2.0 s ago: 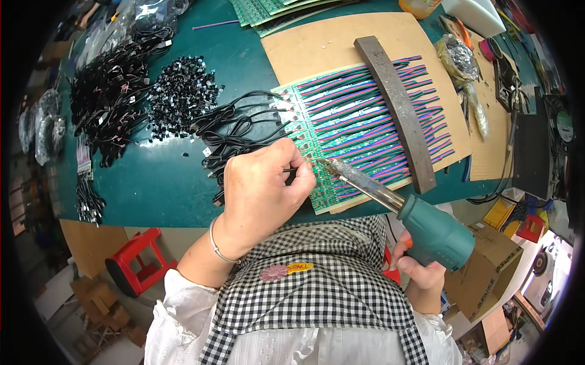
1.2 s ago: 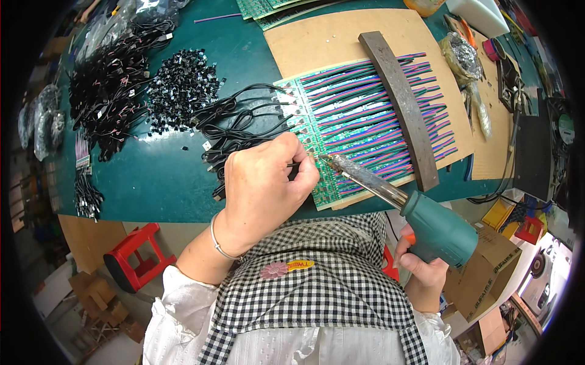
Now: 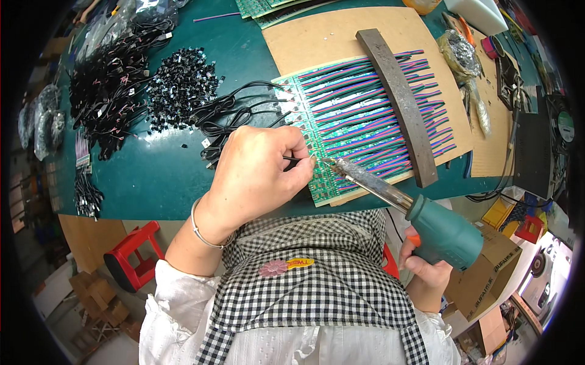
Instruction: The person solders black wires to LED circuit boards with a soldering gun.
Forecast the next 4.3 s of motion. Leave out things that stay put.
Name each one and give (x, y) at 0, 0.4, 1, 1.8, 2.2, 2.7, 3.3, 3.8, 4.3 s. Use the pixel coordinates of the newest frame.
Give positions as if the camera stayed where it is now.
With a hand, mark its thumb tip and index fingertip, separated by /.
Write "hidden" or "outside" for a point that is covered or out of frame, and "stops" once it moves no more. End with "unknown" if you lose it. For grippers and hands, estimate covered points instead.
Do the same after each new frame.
green soldering gun: (431, 224) (424, 221) (445, 216) (454, 204) (454, 195) (450, 192) (416, 182) (420, 164) (415, 167)
black USB cable: (291, 160) (290, 159) (295, 161) (231, 182) stops
black USB cable: hidden hidden hidden hidden (122, 133) (123, 162) (278, 202) (345, 221) (321, 213)
left hand: (309, 158)/(296, 159) (305, 161)/(296, 160) (307, 157)/(296, 159) (185, 143)/(185, 133) (123, 136)/(121, 132) (95, 151)/(95, 139) (273, 199)/(276, 140) (330, 217)/(341, 207) (339, 213)/(336, 212)
right hand: (404, 265)/(415, 227) (400, 259)/(414, 220) (417, 261)/(425, 213) (425, 249)/(432, 201) (423, 244)/(433, 196) (420, 242)/(429, 192) (361, 233)/(381, 175) (362, 216)/(385, 169) (353, 225)/(384, 167)

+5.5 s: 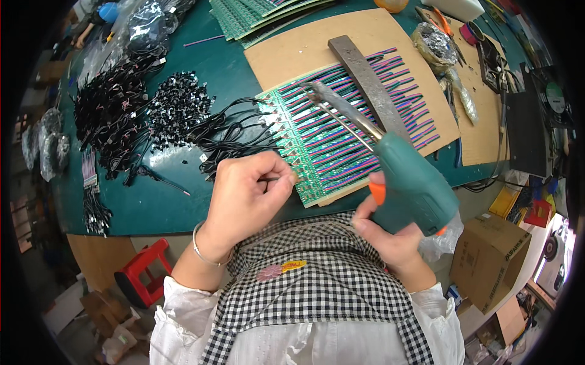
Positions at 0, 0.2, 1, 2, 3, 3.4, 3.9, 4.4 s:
green soldering gun: (406, 175) (426, 193) (418, 213) (427, 217) (435, 217) (434, 212) (453, 198) (442, 198)
black USB cable: (271, 179) (274, 171) (279, 167) (280, 173) (287, 174) (284, 174) (233, 193) (233, 193)
black USB cable: (147, 172) (147, 172) (147, 172) (147, 172) (147, 172) (147, 172) (175, 188) (220, 184)
left hand: (288, 176)/(285, 178) (290, 167)/(284, 171) (291, 167)/(286, 169) (292, 171)/(283, 175) (295, 172)/(287, 173) (292, 173)/(286, 172) (177, 193)/(174, 182) (216, 166)/(220, 161)
right hand: (354, 224)/(372, 174) (381, 238)/(395, 190) (396, 256)/(405, 219) (403, 259)/(414, 217) (410, 258)/(417, 215) (408, 255)/(414, 210) (421, 244)/(424, 197) (412, 242)/(420, 196)

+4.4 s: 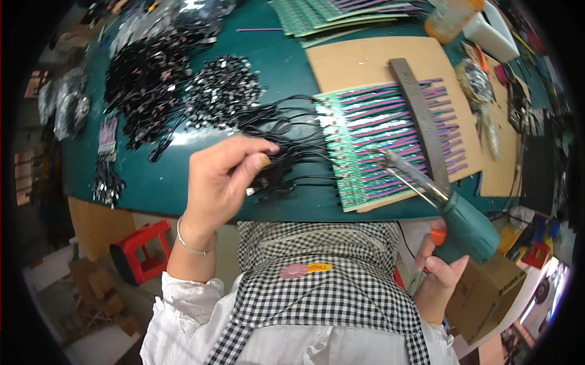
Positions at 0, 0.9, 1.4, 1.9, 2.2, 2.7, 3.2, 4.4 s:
green soldering gun: (463, 220) (424, 185) (420, 175) (421, 176) (430, 191) (443, 238) (438, 239) (443, 243)
black USB cable: (261, 173) (318, 184) (299, 192) (302, 191) (266, 183) (261, 183) stops
left hand: (264, 155)/(269, 150) (355, 222)/(356, 221) (356, 222)/(356, 222) (357, 216)/(353, 216) (332, 185)/(331, 188) (333, 178)/(330, 181) (337, 182)/(331, 184) (340, 186)/(332, 185)
right hand: (432, 257)/(442, 216) (384, 234)/(404, 190) (373, 226)/(395, 181) (374, 225)/(397, 181) (385, 233)/(408, 191) (417, 275)/(431, 239) (415, 275)/(427, 242) (418, 280)/(428, 246)

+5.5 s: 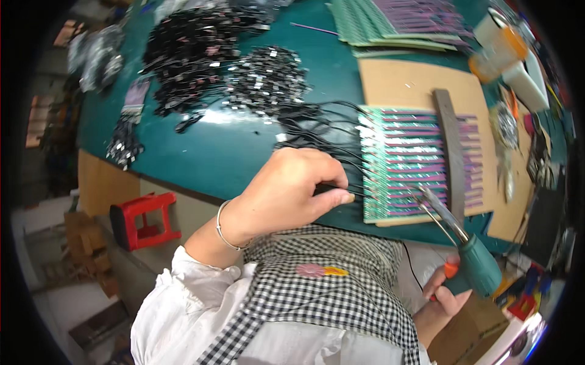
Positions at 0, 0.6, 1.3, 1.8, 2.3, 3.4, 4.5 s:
green soldering gun: (474, 258) (473, 249) (466, 231) (435, 203) (456, 206) (461, 256) (458, 270)
black USB cable: (327, 189) (303, 188) stops
black USB cable: (189, 121) (203, 108) (290, 171) (310, 201) (369, 234) (289, 196) hidden
left hand: (337, 190)/(336, 181) (218, 100)/(213, 97) (295, 153)/(296, 154) (374, 242)/(373, 241) (366, 235)/(363, 235) (363, 203)/(355, 205) unknown
right hand: (442, 288)/(453, 251) (439, 283)/(452, 245) (423, 266)/(443, 225) (392, 241)/(409, 214) (402, 246)/(429, 204) (420, 280)/(441, 246) (430, 298)/(443, 265)

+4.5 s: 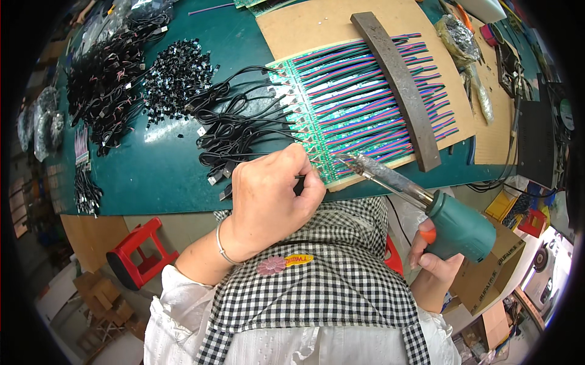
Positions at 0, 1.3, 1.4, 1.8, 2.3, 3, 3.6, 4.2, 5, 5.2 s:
green soldering gun: (450, 218) (438, 232) (436, 230) (434, 230) (461, 217) (469, 188) (463, 189) (417, 158) (433, 181) (448, 206)
black USB cable: hidden (299, 174) (298, 174) (299, 176) (300, 175) (269, 206) (269, 206) hidden hidden hidden
black USB cable: hidden hidden hidden hidden hidden (115, 148) (115, 166) (351, 213) (287, 190) (292, 180)
right hand: (424, 259)/(430, 215) (414, 270)/(422, 230) (412, 268)/(421, 231) (411, 266)/(421, 227) (432, 258)/(437, 212) (439, 238)/(443, 188) (431, 240)/(435, 188) (376, 207)/(387, 178) (378, 229)/(405, 177) (410, 251)/(427, 196)

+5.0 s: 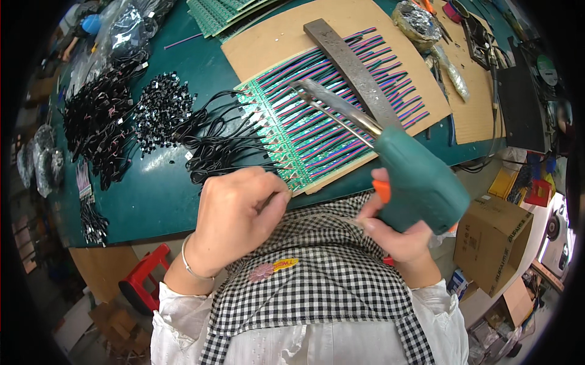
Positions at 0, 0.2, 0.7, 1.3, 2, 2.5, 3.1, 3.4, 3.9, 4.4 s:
green soldering gun: (410, 170) (431, 192) (423, 220) (436, 212) (431, 219) (433, 219) (428, 220) (424, 220) (454, 199) (469, 187)
black USB cable: (268, 199) (272, 189) (275, 184) (277, 184) (278, 183) (282, 179) (286, 179) (287, 179) (289, 179) (289, 192)
left hand: (283, 195)/(285, 193) (284, 185)/(283, 183) (284, 181)/(282, 180) (282, 180)/(282, 181) (285, 184)/(281, 184) (284, 182)/(279, 179) (282, 184)/(277, 178) unknown
right hand: (363, 226)/(380, 171) (398, 243)/(409, 186) (416, 272)/(409, 226) (426, 255)/(423, 204) (423, 261)/(418, 217) (420, 264)/(415, 221) (415, 265)/(413, 223) (411, 264)/(414, 212) (436, 246)/(430, 200) (445, 239)/(438, 186)

